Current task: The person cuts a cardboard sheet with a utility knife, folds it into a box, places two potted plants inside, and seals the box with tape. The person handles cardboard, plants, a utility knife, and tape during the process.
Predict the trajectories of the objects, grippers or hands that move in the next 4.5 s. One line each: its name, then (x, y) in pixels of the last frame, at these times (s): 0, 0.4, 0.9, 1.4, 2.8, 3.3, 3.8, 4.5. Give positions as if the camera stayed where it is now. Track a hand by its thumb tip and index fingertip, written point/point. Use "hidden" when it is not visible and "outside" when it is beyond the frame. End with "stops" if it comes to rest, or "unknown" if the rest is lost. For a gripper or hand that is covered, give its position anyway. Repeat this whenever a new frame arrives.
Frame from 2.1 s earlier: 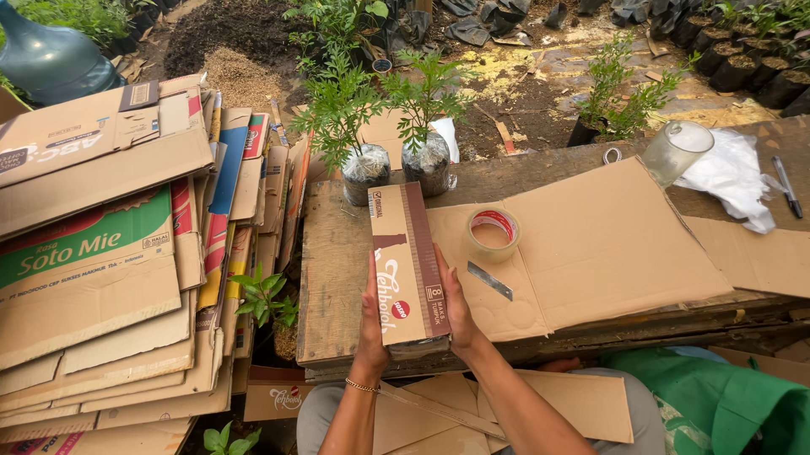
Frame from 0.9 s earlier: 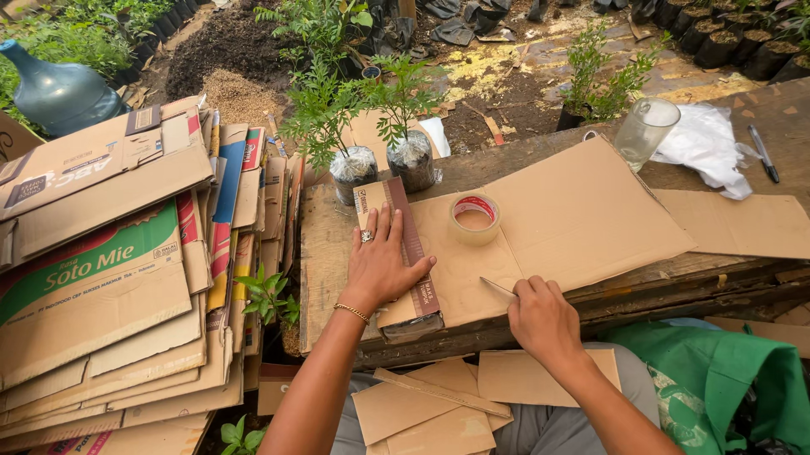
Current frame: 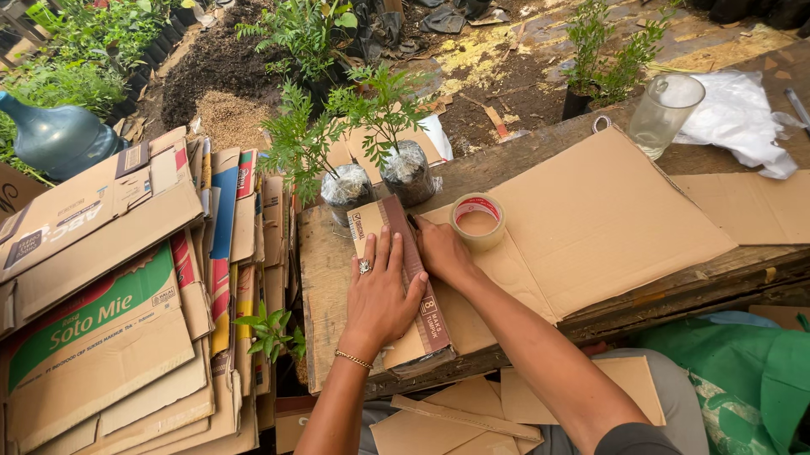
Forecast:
partly folded printed cardboard sheet: (519, 253) (519, 253) (519, 253) (519, 253) (519, 253) (519, 253) (519, 253) (491, 262)
utility knife blade: (414, 224) (409, 218) hidden hidden (449, 372) (560, 260) (565, 273) (565, 273)
roll of clear tape: (477, 221) (477, 221) (477, 221) (477, 221) (477, 221) (477, 221) (481, 208) (559, 271)
left hand: (421, 276)/(393, 234) (420, 274)/(393, 233) (423, 273)/(394, 231) (420, 268)/(391, 226) (422, 273)/(393, 231) (424, 276)/(394, 234) (422, 272)/(392, 231) (384, 267)/(348, 229)
right hand: (418, 232)/(415, 216) (415, 227)/(406, 215) (432, 269)/(422, 257) (503, 389)/(491, 370) (475, 377)/(462, 351) (561, 255)/(567, 241) (498, 229)/(479, 212) (427, 251)/(427, 259)

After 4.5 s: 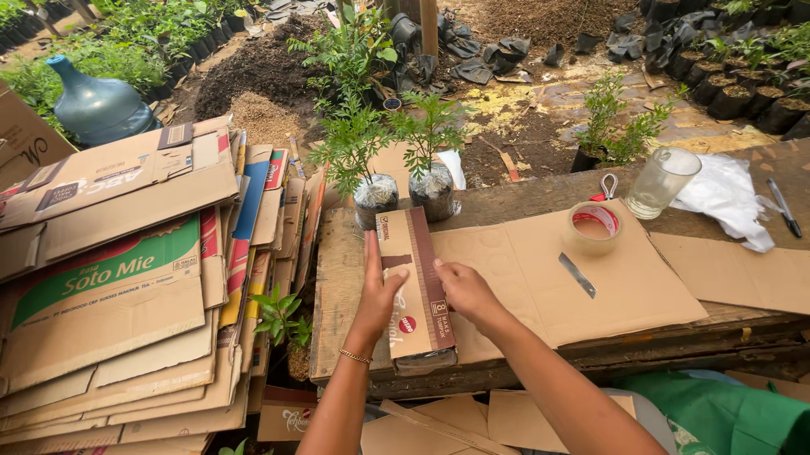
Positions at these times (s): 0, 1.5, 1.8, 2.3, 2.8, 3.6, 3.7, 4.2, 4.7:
partly folded printed cardboard sheet: (506, 276) (503, 287) (519, 289) (526, 283) (530, 284) (497, 274) (497, 278) stops
left hand: (402, 270)/(373, 232) (383, 287)/(407, 284) (364, 290)/(417, 275) (433, 290)/(416, 265) (437, 296)/(420, 261) (412, 302)/(395, 263) stops
right hand: (441, 264)/(437, 273) (455, 270)/(435, 286) (467, 271)/(469, 272) (479, 280)/(485, 272) (475, 292)/(477, 260) (447, 287)/(441, 265) (451, 273)/(442, 260) (451, 275)/(439, 260) (452, 279)/(439, 260)

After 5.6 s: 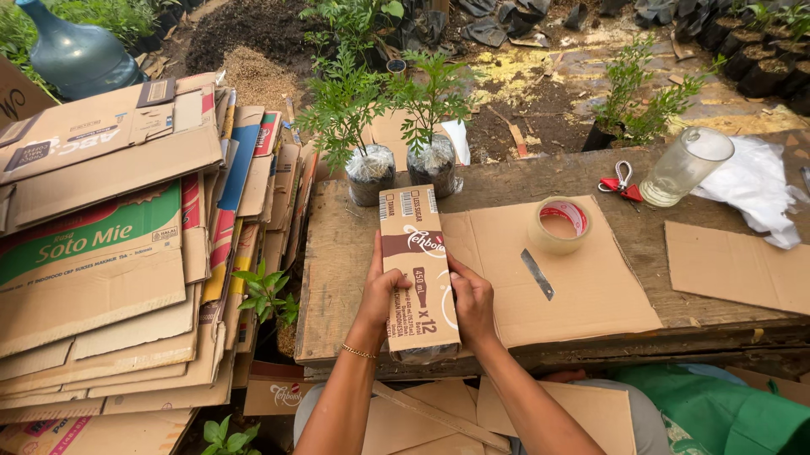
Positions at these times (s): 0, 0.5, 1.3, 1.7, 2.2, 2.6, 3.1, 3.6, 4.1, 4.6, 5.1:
utility knife blade: (537, 274) (537, 274) (537, 274) (537, 274) (537, 265) (532, 261) (515, 260) (449, 212) (446, 212) hidden hidden
left hand: (403, 279)/(378, 230) (461, 303)/(446, 233) (460, 295)/(446, 230) (459, 297)/(444, 228) (460, 299)/(447, 232) stops
right hand: (455, 272)/(441, 250) (468, 276)/(461, 253) (401, 344)/(473, 324) (485, 346)/(505, 324) (527, 276)/(545, 266) (535, 271)/(542, 265) (524, 276)/(533, 272) (457, 216)/(463, 197) (454, 213)/(448, 204) (442, 213)/(436, 209) (468, 291)/(460, 283)

